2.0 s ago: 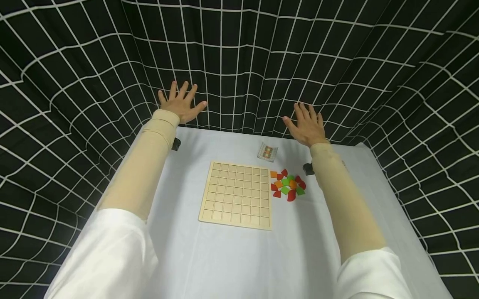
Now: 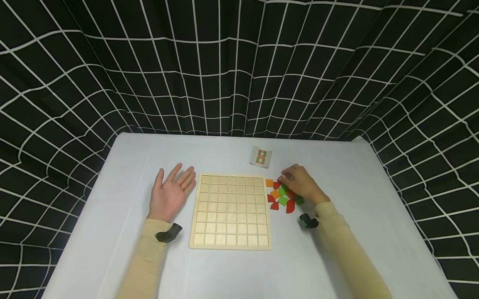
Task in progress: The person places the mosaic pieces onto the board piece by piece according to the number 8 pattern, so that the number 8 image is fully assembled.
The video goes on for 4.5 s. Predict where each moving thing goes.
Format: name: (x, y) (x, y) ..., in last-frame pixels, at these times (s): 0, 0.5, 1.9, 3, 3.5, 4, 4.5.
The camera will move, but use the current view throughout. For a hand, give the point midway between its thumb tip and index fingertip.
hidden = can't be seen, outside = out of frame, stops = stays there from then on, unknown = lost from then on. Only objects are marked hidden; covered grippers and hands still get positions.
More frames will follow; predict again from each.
red quarter-circle mosaic piece: (281, 179) (281, 179) (253, 165) (242, 179) stops
left hand: (177, 166) (214, 192) (217, 198) unknown
right hand: (285, 177) (284, 178) (257, 162) (245, 175) (244, 178) (244, 179) (245, 175)

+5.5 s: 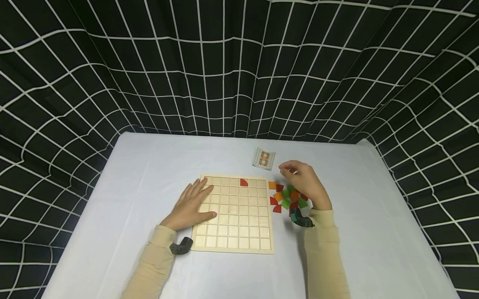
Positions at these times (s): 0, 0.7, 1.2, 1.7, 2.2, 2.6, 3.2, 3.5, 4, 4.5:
orange square mosaic piece: (272, 185) (272, 185) (273, 183) (268, 171) (252, 162) (242, 165) (235, 173) (234, 177) (234, 182) (234, 182)
right hand: (285, 170) (277, 185) (279, 184) (275, 170) (259, 161) (249, 163) (241, 170) (240, 174) (240, 178) (239, 179)

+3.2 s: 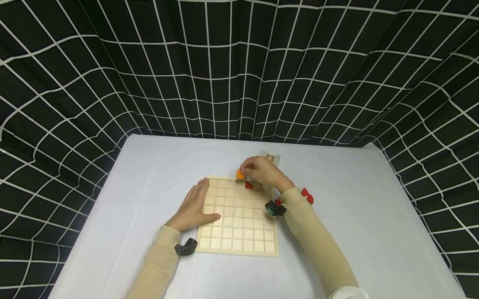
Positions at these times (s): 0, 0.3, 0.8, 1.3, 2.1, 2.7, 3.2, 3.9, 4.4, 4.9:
right hand: (246, 172) (244, 176) (245, 180) (244, 181) (255, 160) (272, 162) (285, 170) (295, 186) (297, 192) (297, 195)

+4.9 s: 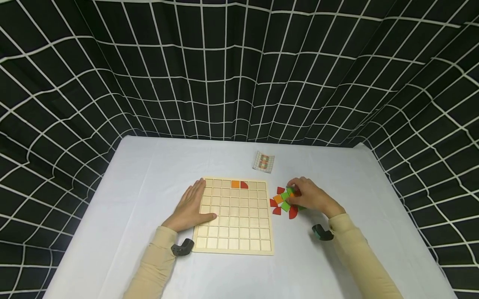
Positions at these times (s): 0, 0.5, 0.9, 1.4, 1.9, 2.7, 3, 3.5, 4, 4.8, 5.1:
red quarter-circle mosaic piece: (280, 190) (280, 190) (280, 185) (273, 177) (267, 170) (251, 167) (246, 166) (235, 170) (226, 178) (226, 185) (225, 185)
right hand: (291, 194) (284, 191) (284, 186) (277, 179) (270, 168) (259, 166) (254, 166) (243, 168) (234, 174) (232, 181) (232, 182)

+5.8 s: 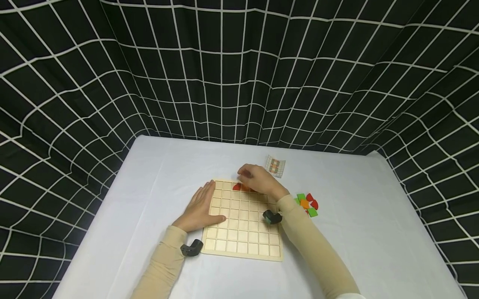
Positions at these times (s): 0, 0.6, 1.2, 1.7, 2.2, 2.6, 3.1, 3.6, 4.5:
green square mosaic piece: (301, 197) (301, 197) (301, 197) (301, 197) (301, 197) (302, 197) (303, 198) (304, 197) (295, 180)
right hand: (242, 176) (264, 175) (297, 180) (301, 192) (302, 197) (306, 198) (307, 200) (308, 200) (303, 180)

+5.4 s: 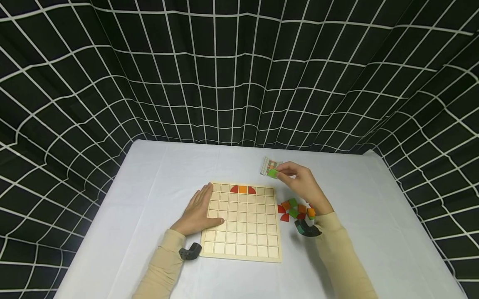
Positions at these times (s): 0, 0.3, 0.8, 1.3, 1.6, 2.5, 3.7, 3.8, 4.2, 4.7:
green square mosaic piece: (272, 173) (265, 174) (262, 177) (258, 184) (255, 189) (252, 198) stops
right hand: (281, 173) (274, 174) (270, 177) (267, 183) (263, 189) (258, 196) (258, 197) (258, 197) (264, 193) (282, 185)

